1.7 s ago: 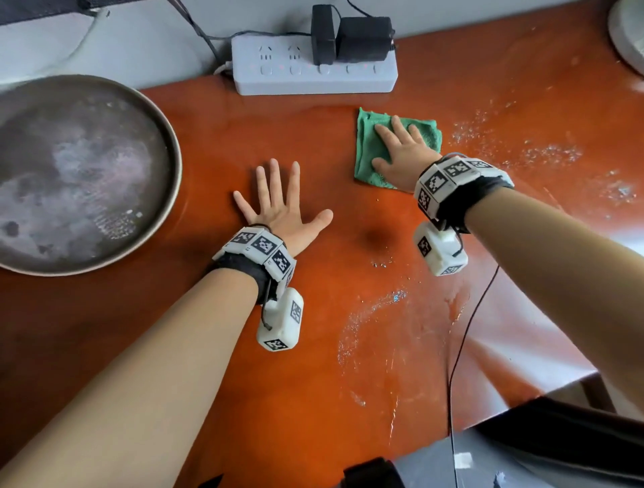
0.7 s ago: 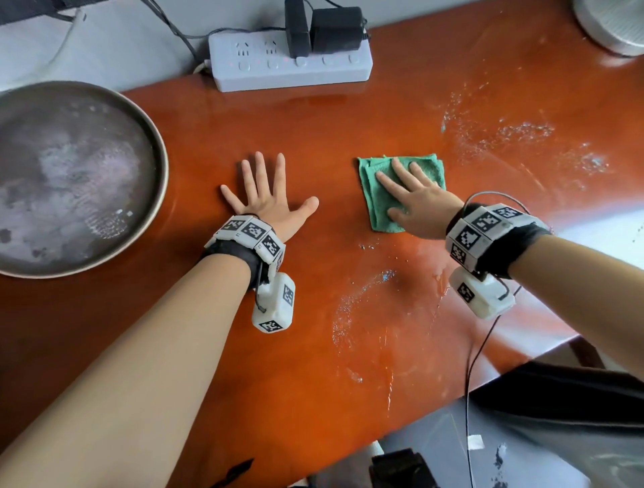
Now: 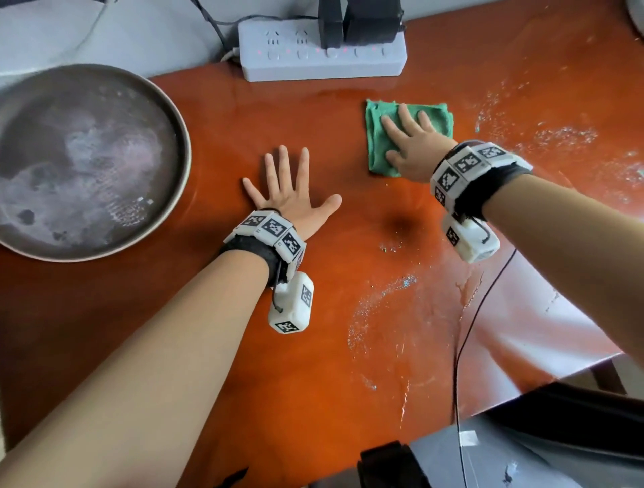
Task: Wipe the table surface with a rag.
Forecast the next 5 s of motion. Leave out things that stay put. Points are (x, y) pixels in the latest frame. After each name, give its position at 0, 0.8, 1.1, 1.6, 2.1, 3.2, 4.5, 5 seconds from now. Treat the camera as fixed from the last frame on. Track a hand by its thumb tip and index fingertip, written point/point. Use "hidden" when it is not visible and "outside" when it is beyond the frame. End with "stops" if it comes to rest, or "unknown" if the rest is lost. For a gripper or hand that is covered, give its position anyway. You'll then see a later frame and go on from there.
green folded rag: (406, 137) (412, 210) (399, 166) (395, 236) (383, 207) (349, 289) (327, 318) (320, 387)
left hand: (337, 195)/(303, 149) (336, 198)/(303, 150) (336, 200)/(303, 149) (331, 202)/(304, 150) (331, 203)/(304, 151) (271, 256)/(251, 211) (251, 300)/(228, 254) (245, 347)/(222, 303)
right hand: (387, 153)/(384, 118) (406, 234)/(391, 191) (382, 181)/(376, 142) (384, 262)/(369, 219) (367, 223)/(360, 182) (349, 317)/(318, 282) (329, 344)/(292, 315) (315, 413)/(285, 376)

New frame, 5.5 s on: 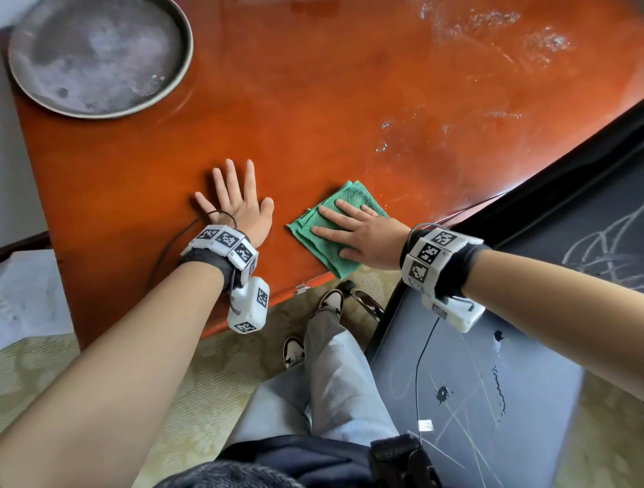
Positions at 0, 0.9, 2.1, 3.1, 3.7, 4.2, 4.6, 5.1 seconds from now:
green folded rag: (339, 227) (415, 176) (380, 210) (405, 214) (349, 209) (369, 205) (339, 222) (357, 211)
right hand: (338, 251)/(312, 224) (397, 190)/(391, 160) (367, 238)/(350, 201) (376, 227)/(389, 193) (345, 237)/(316, 215) (360, 222)/(343, 194) (312, 243)/(297, 216) (326, 238)/(314, 207)

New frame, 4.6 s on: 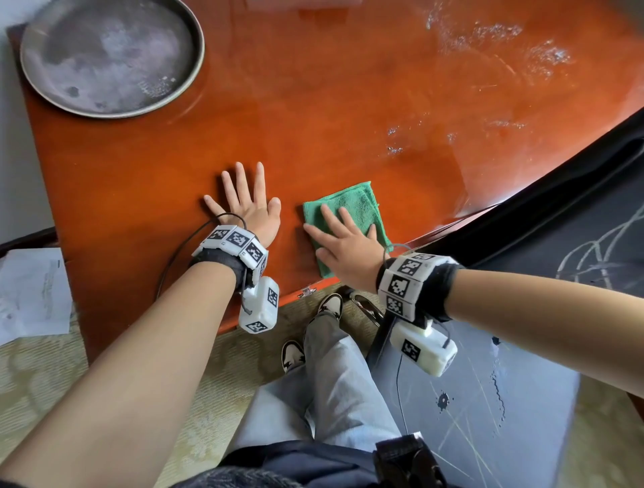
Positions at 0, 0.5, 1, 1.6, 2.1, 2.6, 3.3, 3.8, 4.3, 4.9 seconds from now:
green folded rag: (346, 226) (364, 216) (412, 201) (385, 225) (329, 243) (326, 230) (263, 240) (278, 267) (272, 217) (341, 243)
left hand: (271, 198)/(257, 163) (270, 197)/(256, 163) (271, 197)/(256, 163) (372, 242)/(374, 198) (302, 266)/(323, 231) (317, 251)/(341, 223) (236, 259)/(275, 244) (256, 286)/(294, 283) (251, 238)/(287, 220) (319, 262)/(357, 252)
right hand: (319, 246)/(305, 219) (333, 242)/(322, 211) (381, 210)/(381, 181) (407, 227)/(390, 197) (423, 212)/(437, 181) (428, 212)/(437, 185) (422, 211)/(436, 185) (422, 209)/(436, 184) (421, 211)/(434, 186) (430, 208)/(437, 183)

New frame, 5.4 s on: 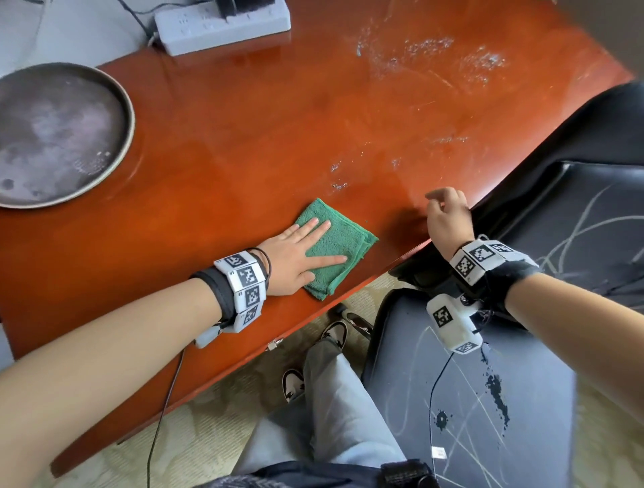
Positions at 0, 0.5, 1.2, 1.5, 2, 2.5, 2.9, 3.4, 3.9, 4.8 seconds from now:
green folded rag: (330, 247) (358, 219) (390, 189) (402, 181) (401, 181) (399, 181) (403, 192) (439, 171) (403, 178) (455, 178)
left hand: (314, 267)/(347, 250) (343, 240)/(375, 222) (376, 207)/(406, 193) (388, 199)/(418, 184) (388, 200)/(418, 185) (390, 198)/(420, 187) (387, 213)/(423, 198) (426, 189)/(458, 175) (385, 199)/(421, 183) (444, 196)/(475, 184)
right hand: (438, 200)/(428, 195) (445, 189)/(440, 186) (484, 174)/(488, 162) (483, 169)/(495, 150) (479, 172)/(489, 150) (494, 180)/(497, 159) (481, 174)/(499, 152) (484, 165)/(496, 145) (489, 168)/(494, 144) (495, 172)/(494, 144)

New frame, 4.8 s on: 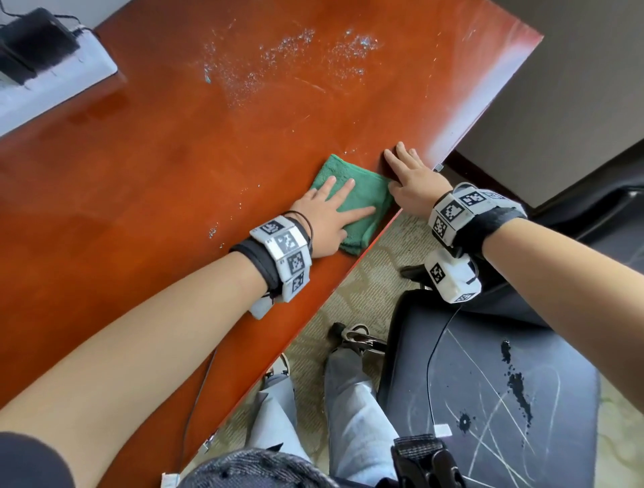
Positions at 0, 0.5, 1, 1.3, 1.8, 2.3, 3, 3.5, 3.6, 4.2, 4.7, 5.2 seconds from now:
green folded rag: (351, 202) (281, 214) (283, 263) (299, 261) (247, 305) (190, 281) (256, 187) (171, 253) (186, 264) (313, 222) (299, 200) (288, 268)
left hand: (344, 227)/(374, 203) (279, 241)/(304, 210) (265, 299)/(302, 274) (291, 296)/(323, 268) (241, 342)/(270, 312) (196, 312)/(214, 279) (252, 217)/(277, 189) (157, 290)/(191, 262) (168, 300)/(201, 278) (299, 255)/(331, 230) (291, 233)/(317, 205) (276, 304)/(308, 277)
right hand: (393, 181)/(386, 147) (385, 185)/(386, 148) (383, 186)/(385, 147) (381, 187)/(385, 148) (356, 165)/(364, 136) (350, 166)/(360, 138) stops

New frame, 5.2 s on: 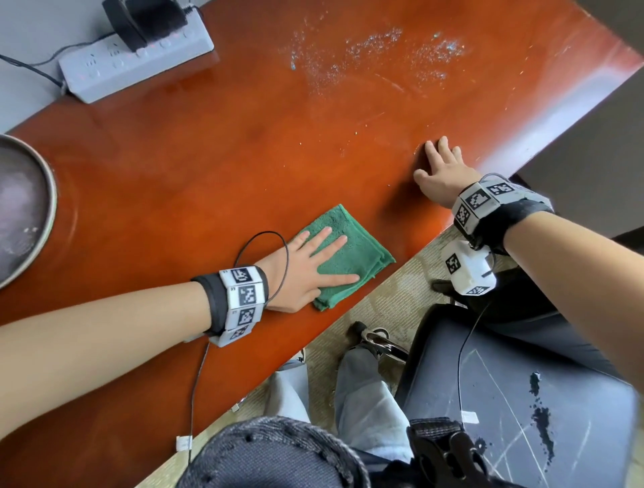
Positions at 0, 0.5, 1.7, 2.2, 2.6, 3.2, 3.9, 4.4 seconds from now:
green folded rag: (342, 256) (372, 188) (273, 161) (328, 136) (274, 129) (277, 82) (353, 94) (281, 151)
left hand: (324, 287)/(361, 268) (373, 218)/(397, 187) (291, 186)/(292, 150) (343, 161)/(344, 125) (297, 153)/(287, 119) (302, 106)/(291, 75) (360, 122)/(371, 86) (281, 179)/(291, 140)
right hand: (417, 169)/(427, 142) (418, 169)/(427, 142) (411, 172)/(431, 140) (427, 163)/(431, 138) (472, 116)/(488, 82) (485, 109)/(500, 84) (484, 110)/(499, 85) (474, 114)/(492, 92)

